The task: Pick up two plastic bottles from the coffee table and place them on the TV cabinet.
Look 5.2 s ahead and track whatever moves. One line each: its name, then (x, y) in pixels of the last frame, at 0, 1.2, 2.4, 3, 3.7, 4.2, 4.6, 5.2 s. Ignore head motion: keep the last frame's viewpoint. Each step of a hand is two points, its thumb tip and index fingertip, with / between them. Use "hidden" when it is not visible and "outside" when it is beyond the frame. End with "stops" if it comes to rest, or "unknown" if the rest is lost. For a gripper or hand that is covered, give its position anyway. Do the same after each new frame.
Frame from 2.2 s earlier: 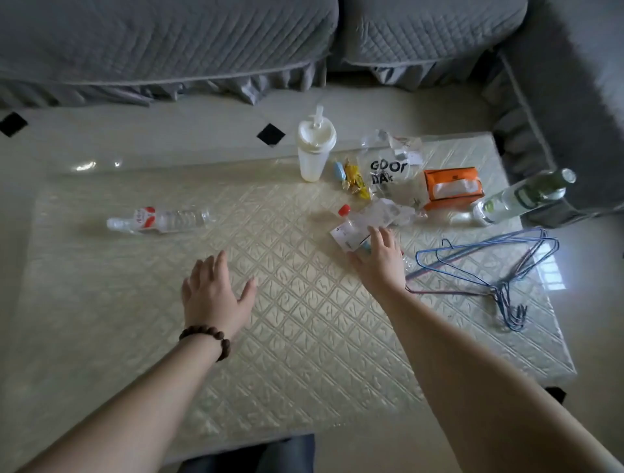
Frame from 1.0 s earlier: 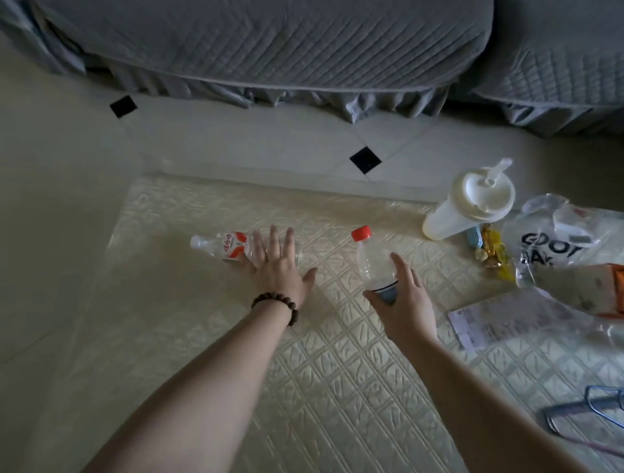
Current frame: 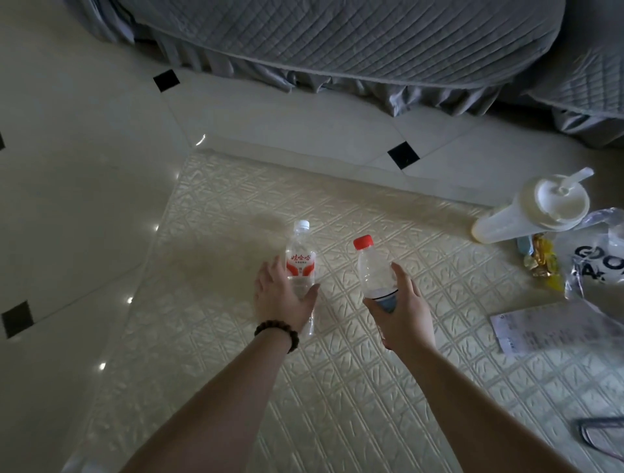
clear bottle with red cap and red-blue label: (378, 285) (459, 431) hidden hidden hidden hidden hidden outside
clear bottle with white cap and red-white label: (301, 273) (304, 365) hidden hidden hidden hidden hidden outside
left hand: (318, 284)/(280, 259) (341, 407)/(285, 347) unknown
right hand: (363, 299)/(391, 260) (429, 465)/(524, 394) unknown

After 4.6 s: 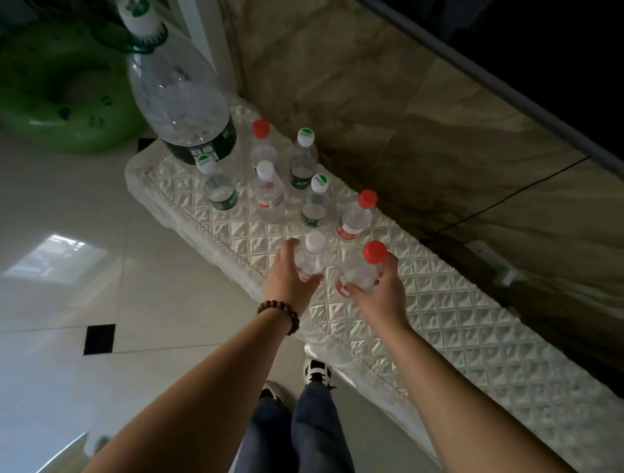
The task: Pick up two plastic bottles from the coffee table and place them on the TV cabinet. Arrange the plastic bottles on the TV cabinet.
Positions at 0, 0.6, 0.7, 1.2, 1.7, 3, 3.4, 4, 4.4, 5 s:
small bottle with green-white cap and green label: (218, 184) (218, 184) (218, 184) (218, 184) (218, 184) (220, 155) (220, 161) stops
clear bottle with red cap and red label: (262, 146) (262, 146) (262, 146) (262, 146) (262, 146) (237, 134) stops
clear bottle with white cap and red-white label: (269, 191) (269, 191) (269, 191) (269, 191) (269, 191) (269, 191) (269, 191) (269, 191) (252, 190) (239, 175)
small bottle with green-white cap and green label: (303, 160) (303, 160) (303, 160) (303, 160) (303, 160) (303, 160) (303, 160) (303, 160) (288, 159) (257, 153)
left hand: (323, 272)/(301, 242) (316, 275)/(295, 245) (322, 277)/(291, 240) (299, 228)/(256, 203) (216, 181)/(179, 164) (231, 148)/(204, 138) (229, 153)/(192, 140) (285, 183)/(251, 160) (268, 181)/(238, 166) (252, 170)/(216, 159)
right hand: (343, 283)/(371, 253) (337, 275)/(364, 247) (336, 278)/(366, 243) (344, 243)/(359, 209) (265, 137)/(272, 116) (226, 119)/(226, 107) (230, 118)/(227, 92) (297, 140)/(303, 108) (283, 143)/(289, 131) (244, 144)/(245, 128)

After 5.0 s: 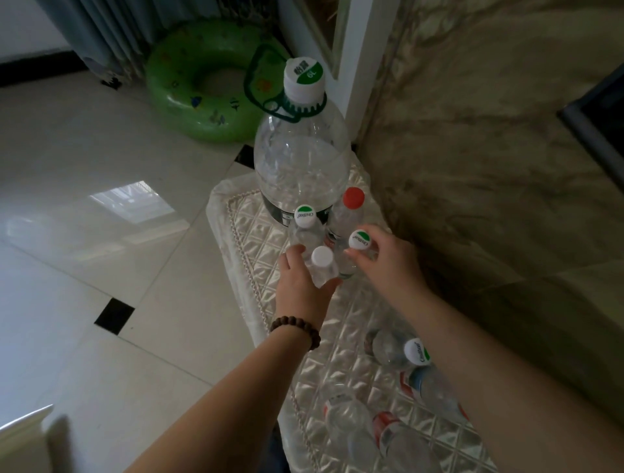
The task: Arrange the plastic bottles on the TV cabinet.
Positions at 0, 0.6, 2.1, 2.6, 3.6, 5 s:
clear bottle with white cap and red-white label: (348, 424) (348, 424) (348, 424) (342, 406) (335, 311) (338, 312)
small bottle with green-white cap and green label: (395, 349) (395, 349) (395, 349) (395, 349) (370, 288) (371, 293)
left hand: (339, 278)/(304, 245) (316, 235)/(295, 214) outside/(343, 395) (361, 441)/(333, 391) (352, 326)/(324, 287) outside/(413, 442)
right hand: (346, 249)/(355, 227) (345, 204)/(357, 177) (419, 365)/(442, 321) (397, 382)/(424, 334) (380, 291)/(381, 269) (473, 449)/(502, 395)

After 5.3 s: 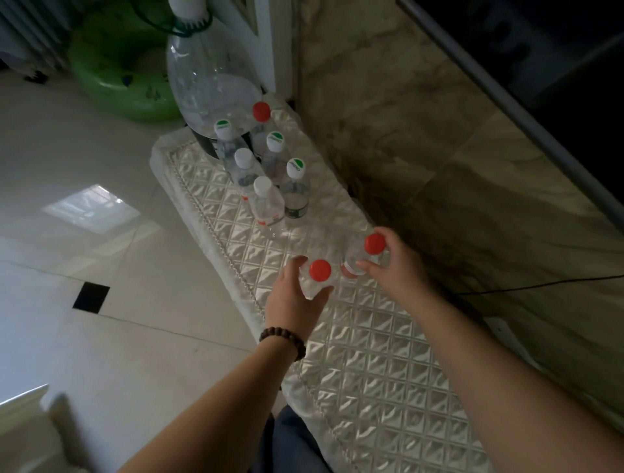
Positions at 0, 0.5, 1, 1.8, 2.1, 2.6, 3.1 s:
clear bottle with red cap and red-blue label: (314, 281) (281, 244) (280, 231) (278, 228) stops
clear bottle with red cap and red-blue label: (363, 257) (328, 227) (311, 216) (304, 213) stops
left hand: (332, 286)/(308, 260) (300, 244)/(271, 226) (304, 229)/(265, 216) (271, 194)/(259, 182) (271, 193)/(256, 179) (291, 224)/(277, 208) (286, 224)/(276, 209)
right hand: (355, 260)/(372, 228) (321, 224)/(331, 203) (302, 220)/(311, 197) (286, 170)/(285, 155) (284, 174)/(284, 155) (302, 211)/(304, 191) (299, 211)/(300, 196)

